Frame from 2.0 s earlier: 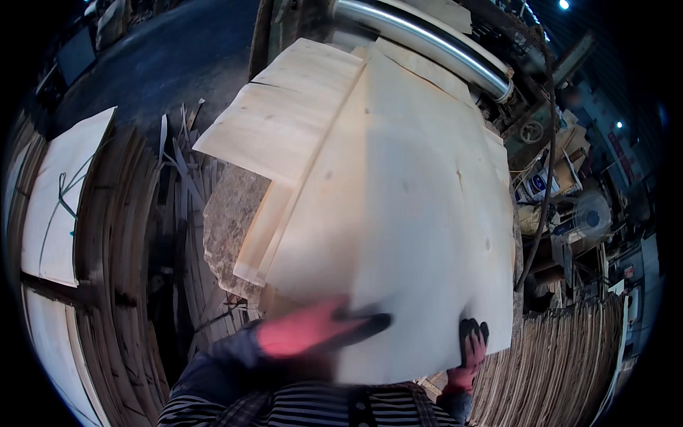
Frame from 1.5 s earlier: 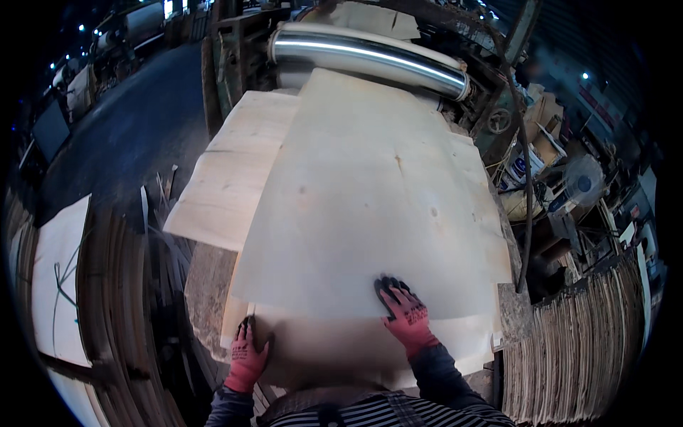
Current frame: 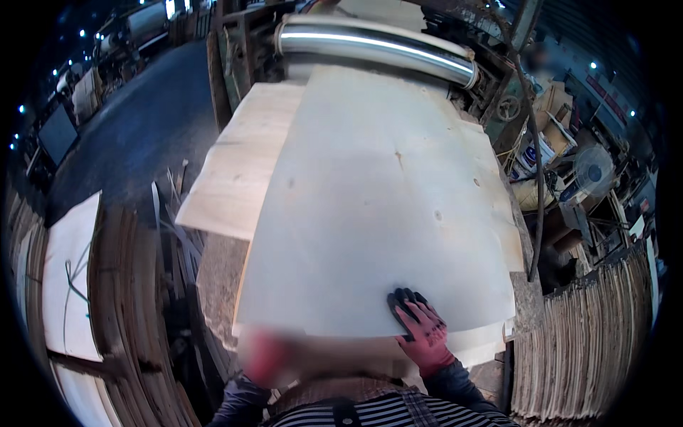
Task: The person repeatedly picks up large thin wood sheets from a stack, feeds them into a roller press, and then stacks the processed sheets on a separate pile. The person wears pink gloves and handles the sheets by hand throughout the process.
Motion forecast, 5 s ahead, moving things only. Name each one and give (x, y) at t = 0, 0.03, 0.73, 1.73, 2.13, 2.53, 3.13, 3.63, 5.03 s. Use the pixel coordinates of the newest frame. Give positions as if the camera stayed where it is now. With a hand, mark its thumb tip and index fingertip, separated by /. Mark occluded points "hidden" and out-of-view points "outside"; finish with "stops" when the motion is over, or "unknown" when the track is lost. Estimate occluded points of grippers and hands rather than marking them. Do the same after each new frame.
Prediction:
pale thin wood veneer sheet: (376, 187) (383, 181) (386, 6) (386, 6) (386, 6) hidden hidden hidden hidden
pale veneer sheet with a round knot: (347, 355) (347, 355) (385, 225) (395, 178) (389, 192) (352, 270) stops
left hand: (291, 339)/(280, 320) (295, 335)/(279, 314) (278, 322)/(273, 305) (304, 342)/(284, 318) (261, 342)/(249, 323) outside outside unknown
right hand: (396, 339)/(396, 310) (394, 328)/(393, 298) (356, 252)/(367, 220) (404, 328)/(403, 301) (379, 350)/(380, 324) unknown

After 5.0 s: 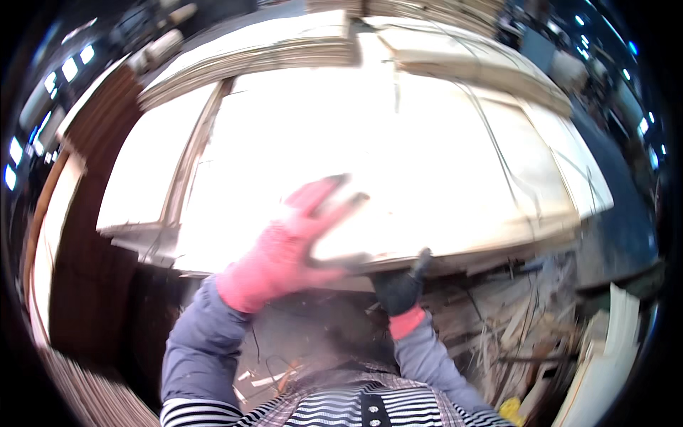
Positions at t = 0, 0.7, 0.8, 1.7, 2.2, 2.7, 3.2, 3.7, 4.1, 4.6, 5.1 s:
veneer sheet with small dark knots: (363, 171) (360, 252) (369, 269) (411, 303) (431, 276) (553, 317) hidden hidden hidden (590, 399) hidden
left hand: (351, 259)/(355, 189) (253, 413)/(235, 391) (238, 411)/(244, 397) (273, 360)/(239, 330) (253, 300)/(249, 293) (365, 404)/(363, 368) (573, 335)/(566, 325) (596, 347)/(600, 331) (590, 347)/(600, 334) (530, 364)/(538, 341) (340, 358)/(314, 341)
right hand: (430, 248)/(394, 226) (489, 342)/(468, 321) (482, 365)/(463, 343) (492, 387)/(486, 387) (486, 387)/(483, 382) (538, 426)/(531, 422) unknown

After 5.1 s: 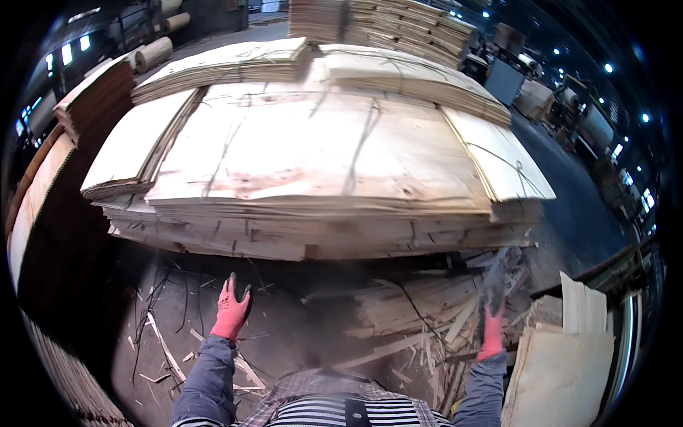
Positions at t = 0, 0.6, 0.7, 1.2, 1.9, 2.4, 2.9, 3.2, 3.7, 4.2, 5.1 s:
bunch of veneer sheets with reddish stains: (320, 149) (273, 147) (272, 139) (276, 148) (276, 180) (275, 193) (277, 273) (305, 306) (308, 300) (331, 280) (429, 301)
left hand: (249, 293)/(230, 272) (167, 182)/(150, 181) (167, 178)/(150, 177) (175, 176)/(177, 183) (165, 272)/(160, 270) (168, 228)/(177, 238) (198, 347)/(201, 352) (234, 412)/(231, 421) outside/(230, 424) (226, 265)/(230, 261) (249, 285)/(258, 279)
right hand: (484, 304)/(502, 295) (330, 214)/(315, 219) (320, 203)/(306, 212) (344, 206)/(334, 217) (333, 259)/(319, 259) (322, 263)/(318, 263) (343, 348)/(333, 340) (378, 377)/(377, 369) (380, 385)/(384, 378) (378, 402)/(375, 401) outside

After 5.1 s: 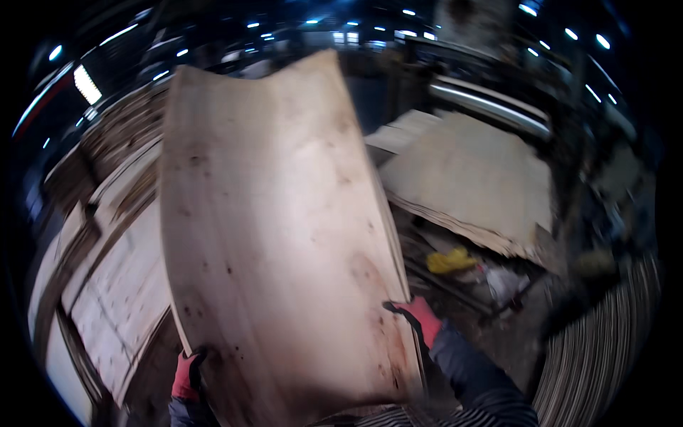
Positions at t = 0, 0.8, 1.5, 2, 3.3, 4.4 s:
bunch of veneer sheets with reddish stains: (283, 235) (459, 154) (455, 180) (460, 171) (455, 175) (463, 162)
left hand: (204, 352)/(204, 345) (375, 123)/(373, 125) (373, 216)/(367, 195) (385, 194)/(380, 181) (423, 198)/(429, 178) (430, 196)/(431, 181)
right hand: (392, 307)/(393, 307) (539, 174)/(547, 174) (470, 266)/(490, 250) (473, 253)/(493, 236) (478, 139)/(469, 121) (446, 187)/(449, 176)

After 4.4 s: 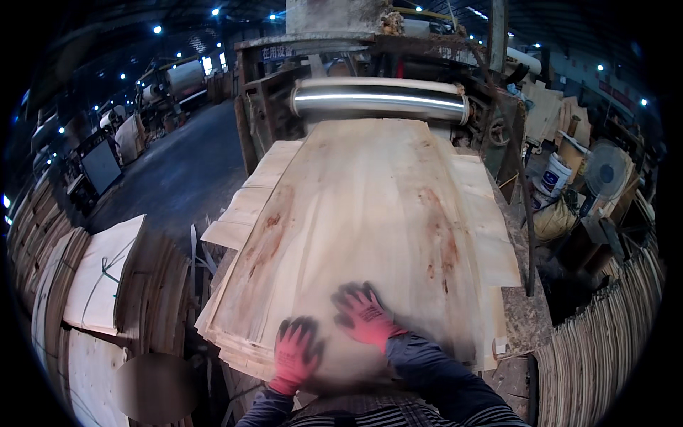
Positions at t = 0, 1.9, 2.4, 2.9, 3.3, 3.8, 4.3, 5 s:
right hand: (339, 325)/(339, 299) (338, 323)/(337, 301) (337, 323)/(337, 301) (337, 323)/(336, 301) (337, 326)/(336, 301) (328, 334)/(327, 307) (328, 322)/(327, 300) (326, 322)/(323, 306)

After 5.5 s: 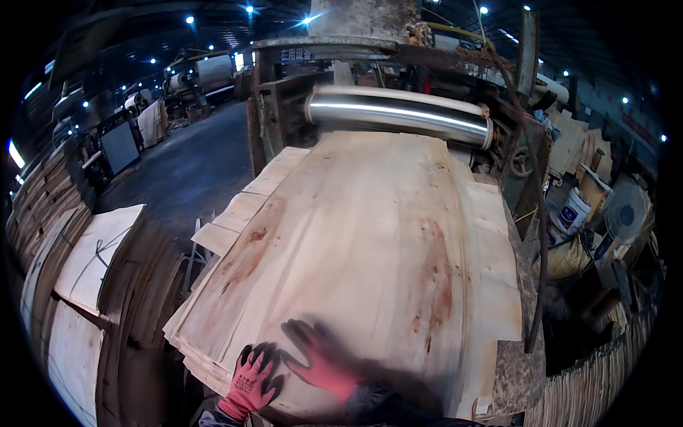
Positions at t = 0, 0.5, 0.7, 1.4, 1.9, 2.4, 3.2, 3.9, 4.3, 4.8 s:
right hand: (287, 358)/(287, 325) (287, 365)/(285, 340) (289, 362)/(287, 340) (290, 359)/(288, 340) (289, 363)/(286, 340) (290, 364)/(287, 341) stops

